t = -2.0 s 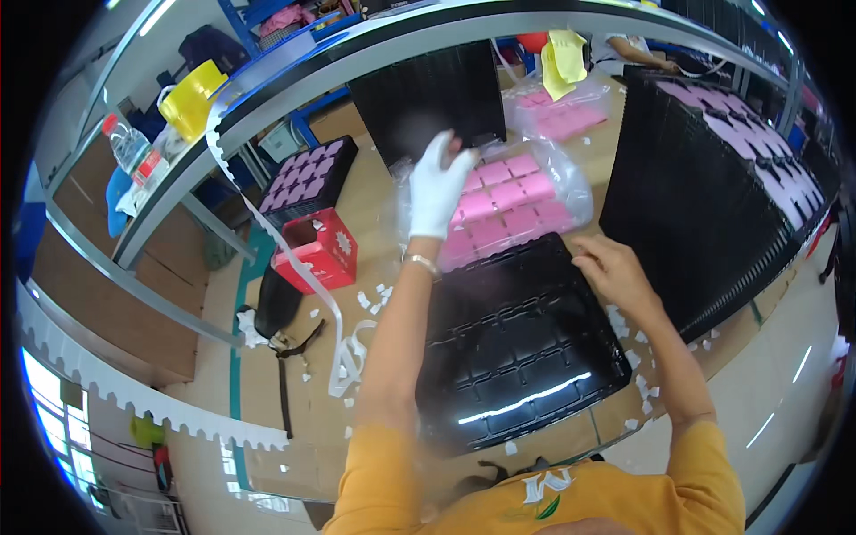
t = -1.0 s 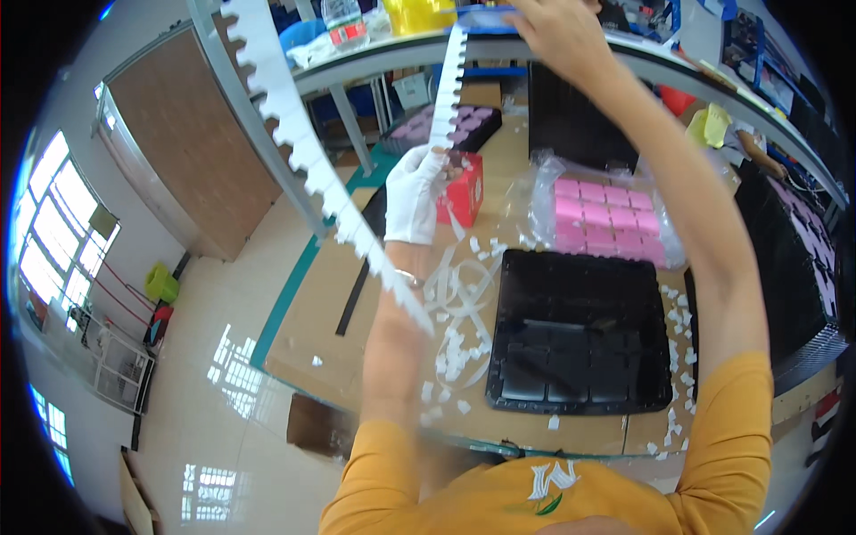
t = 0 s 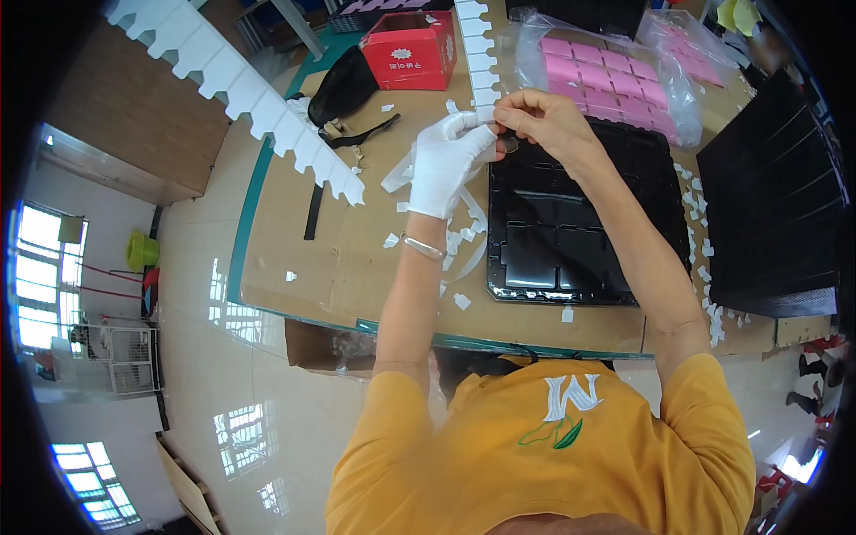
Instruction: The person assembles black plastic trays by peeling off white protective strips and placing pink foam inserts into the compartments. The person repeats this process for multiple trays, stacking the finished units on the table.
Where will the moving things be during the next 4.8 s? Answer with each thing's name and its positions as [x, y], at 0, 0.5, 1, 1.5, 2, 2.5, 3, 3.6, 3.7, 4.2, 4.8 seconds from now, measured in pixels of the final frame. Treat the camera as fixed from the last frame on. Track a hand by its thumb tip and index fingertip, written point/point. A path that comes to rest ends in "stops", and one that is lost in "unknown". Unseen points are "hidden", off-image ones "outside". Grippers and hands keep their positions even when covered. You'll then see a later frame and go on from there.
long white notched strip of adhesive tabs: [477, 56] [461, 58] [439, 56] [450, 57] [447, 56] [461, 38] [461, 45] [461, 55] [456, 44] [475, 38] [420, 1]
small white adhesive tab: [487, 115] [505, 113] [517, 144] [521, 145] [514, 145] stops
small white adhesive tab: hidden hidden hidden hidden hidden [465, 82] [533, 242] [522, 253] stops
small white adhesive tab: hidden hidden hidden hidden hidden hidden hidden hidden hidden [478, 80] [667, 166]
left hand: [493, 127]/[495, 118] [463, 108]/[465, 95] [451, 93]/[455, 91] [457, 93]/[463, 92] [455, 96]/[460, 93] [467, 98]/[470, 90] [455, 91]/[461, 78] [460, 86]/[469, 86] [460, 86]/[469, 85] [467, 98]/[464, 85] [429, 88]/[436, 87]
right hand: [496, 111]/[495, 114] [511, 112]/[521, 115] [519, 140]/[520, 135] [522, 140]/[527, 137] [519, 141]/[521, 134] [469, 79]/[477, 85] [534, 227]/[543, 221] [513, 169]/[517, 159] [495, 102]/[499, 97] [482, 78]/[495, 92] [668, 165]/[672, 158]

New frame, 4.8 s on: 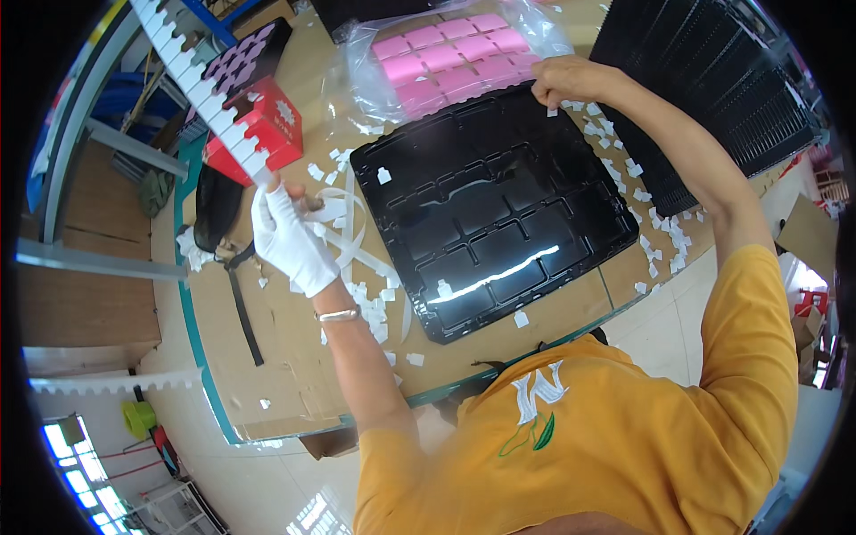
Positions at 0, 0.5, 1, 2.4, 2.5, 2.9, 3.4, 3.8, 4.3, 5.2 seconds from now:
long white notched strip of adhesive tabs: [214, 107] [239, 110] [251, 98] hidden hidden hidden hidden [266, 90] hidden hidden
small white adhesive tab: hidden hidden [281, 154] hidden hidden hidden [600, 210] stops
left hand: [271, 185]/[280, 175] [294, 179]/[302, 174] [300, 178]/[294, 165] [428, 307]/[407, 285] [436, 297]/[406, 270] [417, 268]/[387, 245] [435, 289]/[428, 279] [433, 294]/[427, 284] [431, 295]/[428, 283] [429, 305]/[429, 293]
right hand: [554, 107]/[554, 99] [499, 94]/[504, 87] [281, 149]/[302, 151] [616, 221]/[603, 201] [618, 218]/[603, 199] [621, 214]/[601, 199] [630, 209]/[610, 195] [633, 204]/[619, 193] [627, 204]/[612, 193] [629, 216]/[613, 206]

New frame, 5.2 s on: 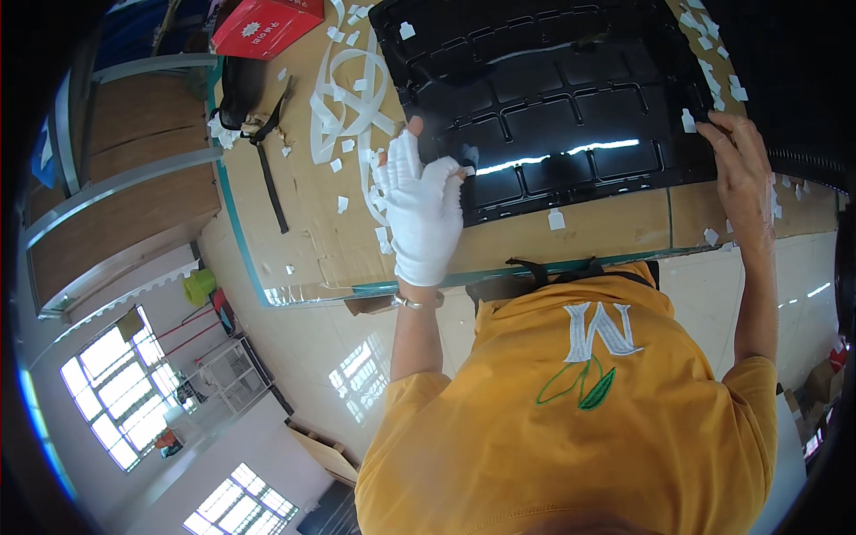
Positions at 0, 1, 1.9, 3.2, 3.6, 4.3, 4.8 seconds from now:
small white adhesive tab: [468, 170] hidden [468, 168] [453, 207] [470, 214] [480, 177] [488, 194]
left hand: [454, 181]/[452, 168] [462, 168]/[463, 158] [453, 176]/[456, 165] [436, 220]/[431, 216] [457, 223]/[435, 218] [475, 203]/[448, 185] [468, 209]/[452, 194]
right hand: [723, 145]/[706, 123] [720, 154]/[703, 131] [716, 153]/[699, 130] [517, 211]/[507, 169] [490, 212]/[489, 201] [489, 174]/[501, 172] [506, 195]/[511, 192]

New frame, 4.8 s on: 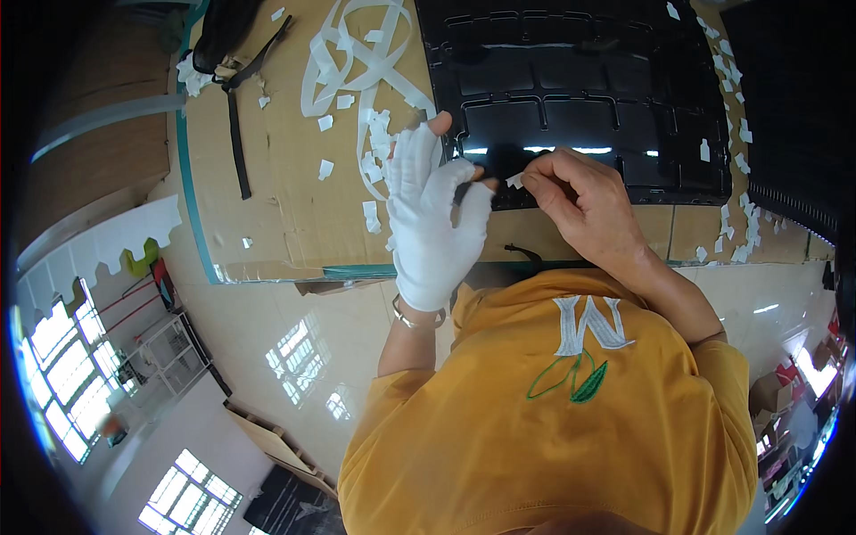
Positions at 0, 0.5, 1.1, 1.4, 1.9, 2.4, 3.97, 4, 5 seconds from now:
small white adhesive tab: [515, 181] [503, 165] [485, 155] [487, 157] [482, 151] [482, 141] [485, 157] stops
left hand: [484, 192]/[473, 173] [484, 169]/[478, 160] [472, 155]/[457, 134] [472, 146]/[433, 89] [464, 134]/[430, 82] [360, 64]/[325, 49] [366, 42]/[344, 24] [366, 42]/[344, 24] [298, 64]/[281, 51]
right hand: [532, 184]/[536, 182] [535, 190]/[531, 165] [592, 181]/[595, 136] [593, 183]/[596, 138] [590, 182]/[593, 144] [494, 139]/[500, 121] [510, 141]/[499, 134] [510, 142]/[497, 136] outside

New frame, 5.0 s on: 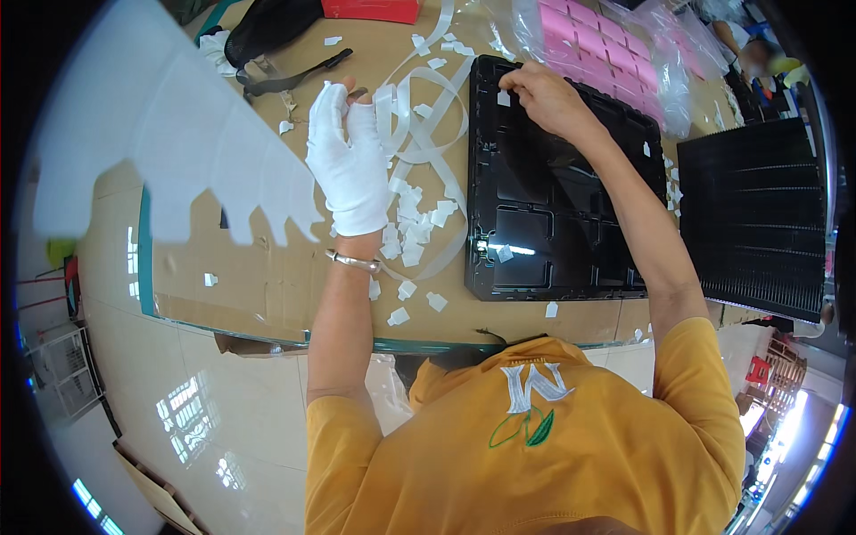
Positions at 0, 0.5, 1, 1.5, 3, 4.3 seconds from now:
small white adhesive tab: [504, 98] [501, 97] [500, 98] [523, 121] hidden hidden
left hand: [356, 105]/[342, 83] [374, 105]/[358, 87] [377, 104]/[364, 89] [374, 103]/[361, 88] [364, 114]/[354, 96] [366, 115]/[357, 99]
right hand: [521, 88]/[509, 85] [517, 96]/[507, 88] [509, 91]/[511, 89] [534, 117]/[538, 120] [650, 147]/[643, 140] [647, 146]/[645, 142]

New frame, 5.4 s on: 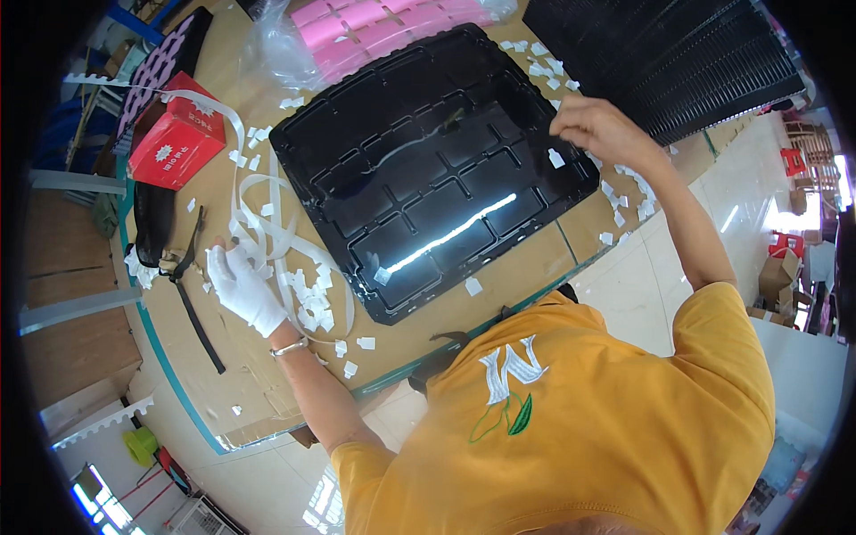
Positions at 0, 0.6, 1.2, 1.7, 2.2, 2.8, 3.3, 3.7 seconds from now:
left hand: [229, 250]/[220, 240] [231, 247]/[222, 238] [233, 247]/[226, 238] [235, 243]/[227, 236] [236, 243]/[229, 234] [238, 240]/[231, 232] [188, 174]/[171, 161] [193, 113]/[178, 98]
right hand: [566, 129]/[562, 124] [575, 148]/[572, 149] [566, 155]/[563, 147] [568, 155]/[564, 147] [562, 147]/[564, 145] [634, 172]/[631, 168] [543, 79]/[543, 69] [442, 100]/[435, 86]

